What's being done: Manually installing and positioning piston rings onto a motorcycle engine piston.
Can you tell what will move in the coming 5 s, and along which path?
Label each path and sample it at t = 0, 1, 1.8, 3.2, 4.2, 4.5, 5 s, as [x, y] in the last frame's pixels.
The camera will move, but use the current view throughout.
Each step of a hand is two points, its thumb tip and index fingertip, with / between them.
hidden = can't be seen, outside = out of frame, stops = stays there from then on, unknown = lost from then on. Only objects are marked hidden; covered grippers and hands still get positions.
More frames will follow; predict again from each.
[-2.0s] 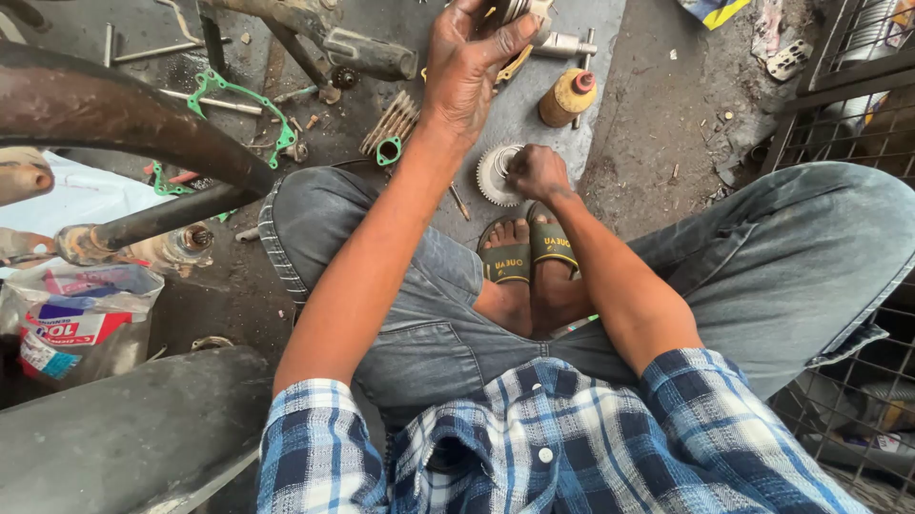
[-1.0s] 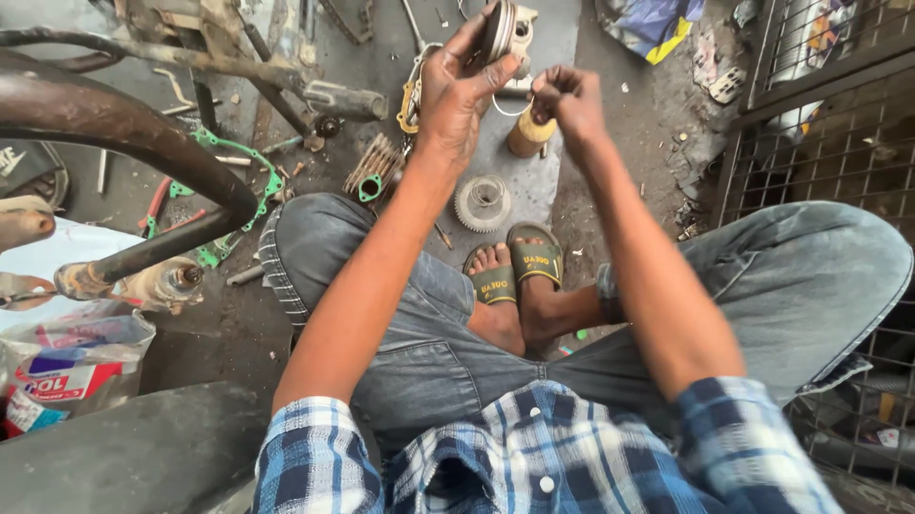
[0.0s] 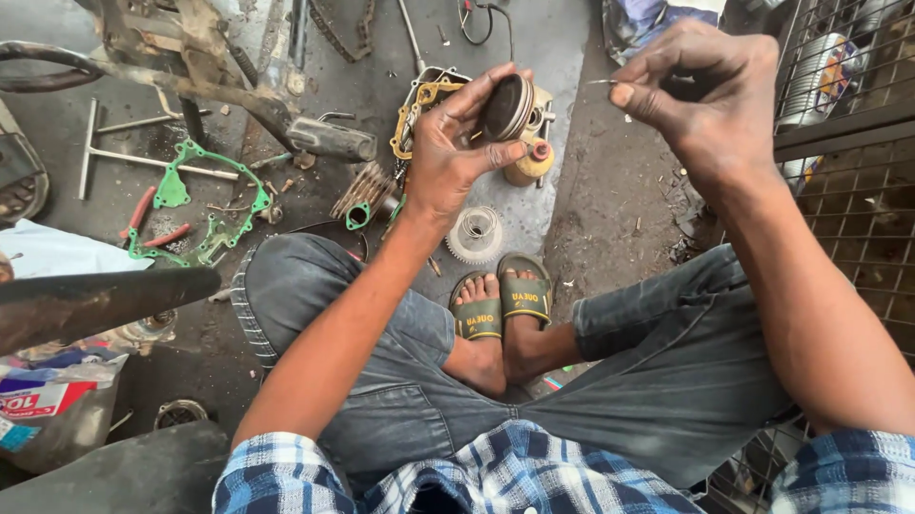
metal engine piston: [516, 110] [525, 113] [527, 116] [530, 124] [530, 120] [521, 109] [460, 122]
thin piston ring: [606, 81] [578, 149] [582, 152] [591, 144] [610, 119] [601, 125] [545, 150]
left hand: [526, 154]/[509, 67] [539, 160]/[519, 64] [542, 164]/[523, 67] [544, 174]/[536, 77] [547, 164]/[525, 71] [530, 150]/[497, 61] [481, 166]/[436, 72]
right hand: [609, 90]/[627, 90] [594, 122]/[606, 130] [603, 124]/[616, 135] [607, 116]/[611, 120] [634, 98]/[629, 101] [620, 98]/[620, 105] [566, 119]/[567, 125]

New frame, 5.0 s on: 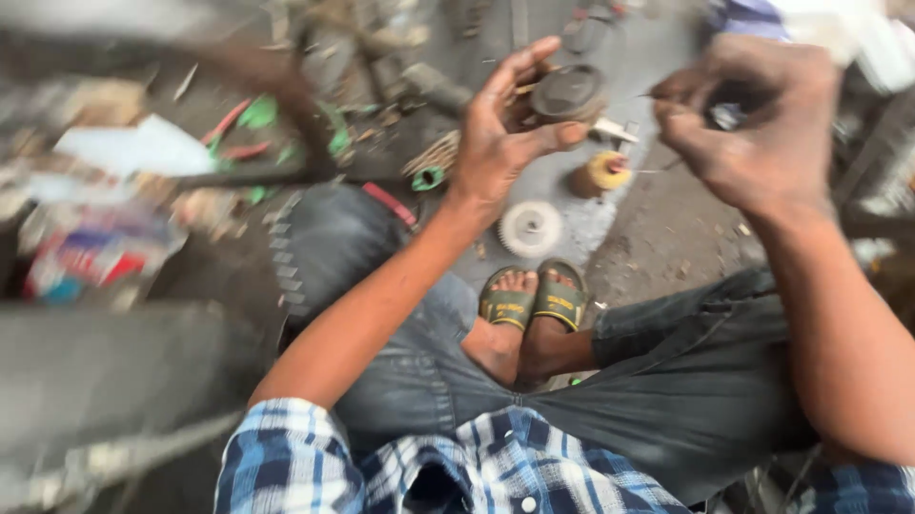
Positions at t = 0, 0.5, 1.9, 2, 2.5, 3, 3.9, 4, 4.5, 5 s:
metal engine piston: [569, 96] [492, 139] [504, 156] [509, 155] [513, 154] [518, 151] [614, 50] [616, 38] [612, 68] [612, 81]
thin piston ring: [650, 136] [628, 143] [615, 151] [620, 155] [622, 163] [634, 158] [695, 80] [702, 85] [696, 108] [668, 130]
left hand: [581, 139]/[556, 44] [501, 175]/[474, 94] [520, 192]/[487, 107] [526, 192]/[492, 107] [529, 192]/[496, 105] [530, 192]/[499, 103] [625, 75]/[609, 60] [624, 63]/[612, 42] [607, 103]/[607, 25] [610, 119]/[607, 40]
right hand: [681, 108]/[681, 114] [643, 112]/[658, 125] [628, 127]/[626, 125] [626, 128]/[626, 128] [633, 137]/[642, 148] [649, 133]/[653, 140] [735, 53]/[750, 52] [725, 62]/[731, 56] [717, 71]/[731, 89] [694, 95]/[718, 117]

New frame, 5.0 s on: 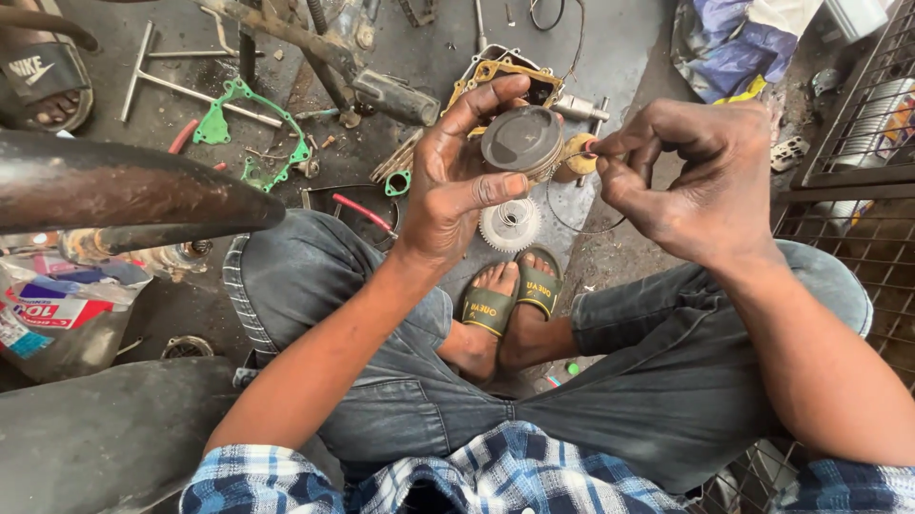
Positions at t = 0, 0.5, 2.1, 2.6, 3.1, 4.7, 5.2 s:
metal engine piston: [523, 143] [527, 145] [496, 168] hidden hidden [609, 100] [602, 106]
thin piston ring: [586, 193] [585, 196] [612, 154] hidden hidden hidden hidden
flywheel rotor with toothed gear: [509, 223] [509, 223] [509, 223] [509, 223] [509, 223] [509, 223] [526, 215]
left hand: [520, 189]/[517, 93] [526, 194]/[521, 88] [511, 194]/[501, 157] unknown
right hand: [611, 155]/[637, 181] [606, 159]/[635, 189] [647, 132]/[645, 148] unknown

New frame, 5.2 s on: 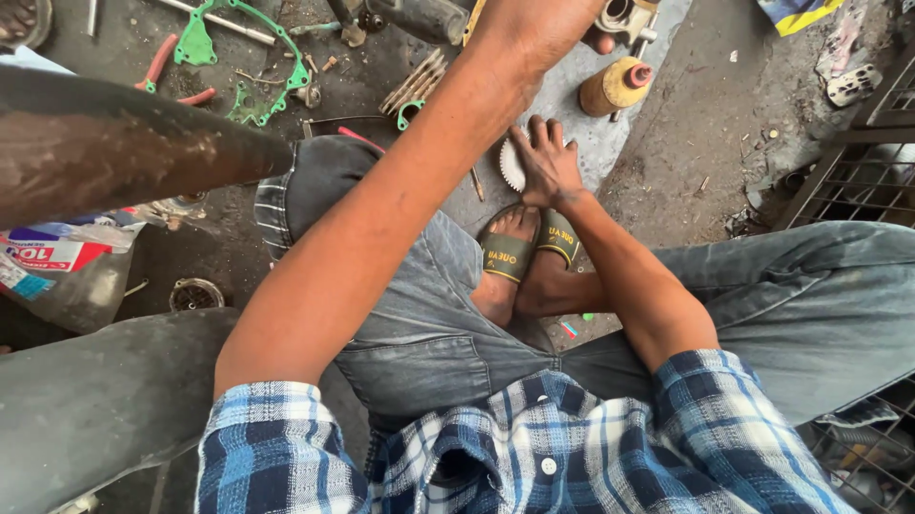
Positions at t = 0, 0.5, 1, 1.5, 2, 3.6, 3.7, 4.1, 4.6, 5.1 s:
metal engine piston: [626, 19] [629, 16] [640, 10] hidden hidden hidden hidden [590, 31] [622, 36] [639, 9]
thin piston ring: hidden hidden hidden hidden hidden hidden hidden outside [684, 1] [699, 31]
flywheel rotor with toothed gear: [528, 158] [521, 140] [547, 139] [545, 141] [559, 122] [523, 137] [532, 141] stops
right hand: [531, 197]/[513, 124] [521, 171]/[544, 95] [566, 128]/[544, 114] [600, 132]/[559, 107] [622, 106]/[562, 88] [486, 180]/[523, 93] [482, 143]/[549, 61] outside [705, 22]/outside [710, 18]/[729, 2]

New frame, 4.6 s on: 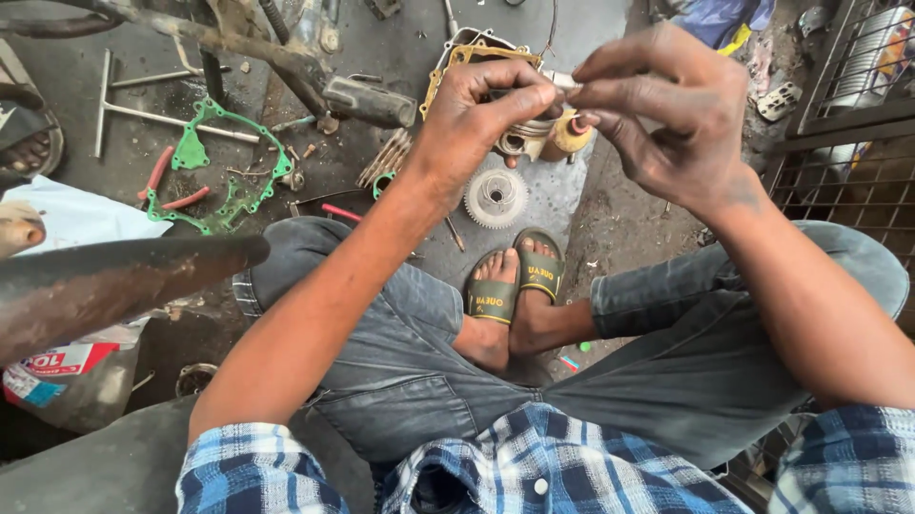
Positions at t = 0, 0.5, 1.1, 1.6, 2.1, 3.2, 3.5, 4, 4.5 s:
metal engine piston: [530, 126] [533, 109] [531, 83] [537, 74] [541, 81] [568, 95] [566, 95] [562, 117] [540, 91]
thin piston ring: [569, 97] [580, 122] [583, 111] [603, 112] [615, 119] [606, 115] [600, 109] [587, 109] [536, 60]
left hand: [546, 93]/[556, 107] [529, 61]/[558, 80] [520, 61]/[555, 40] [544, 114]/[564, 45] [553, 137]/[570, 49] [569, 138]/[572, 15] [570, 136]/outside [570, 158]/[566, 6] [531, 101]/outside
right hand: [587, 113]/[579, 91] [589, 111]/[595, 101] [616, 100]/[605, 96] [638, 93]/[613, 71] [649, 94]/[629, 83] [610, 89]/[611, 76] [607, 87]/[610, 73] [597, 84]/[588, 84] [613, 65]/[572, 19]

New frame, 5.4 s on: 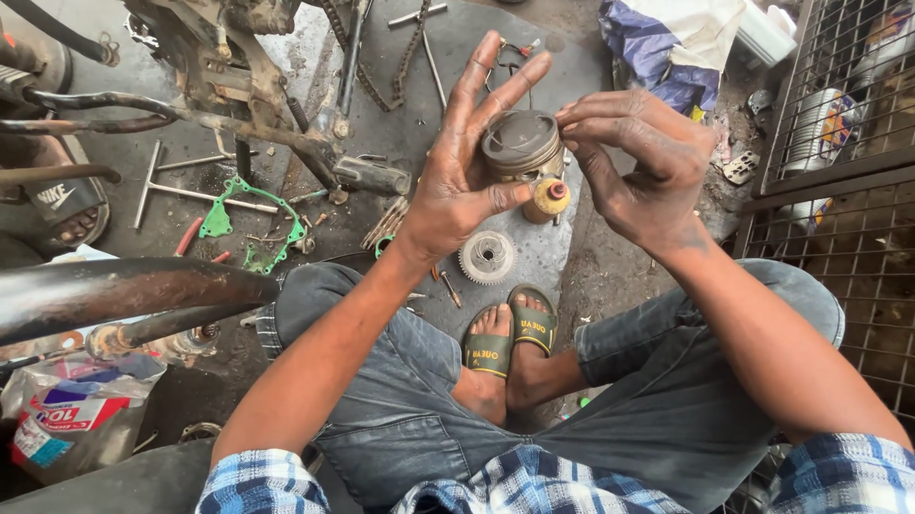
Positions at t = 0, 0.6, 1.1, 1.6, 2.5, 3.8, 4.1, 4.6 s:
metal engine piston: [522, 147] [521, 148] [532, 149] [579, 149] [567, 151] [559, 141] [555, 154] [552, 150]
thin piston ring: [520, 137] [520, 140] [529, 136] [572, 140] [553, 137] [545, 129] [544, 141] [539, 138]
left hand: [541, 204]/[486, 47] [542, 211]/[486, 47] [550, 204]/[506, 61] [545, 177]/[544, 142] [529, 168]/[523, 164] [529, 158]/[520, 156] [538, 156]/[522, 154] [517, 154]/[508, 147]
right hand: [565, 133]/[570, 128] [573, 140]/[560, 131] [551, 160]/[570, 120] [578, 125]/[598, 118] [562, 159]/[571, 142] [574, 161]/[567, 134] [558, 144]/[565, 136] [577, 134]/[573, 127]

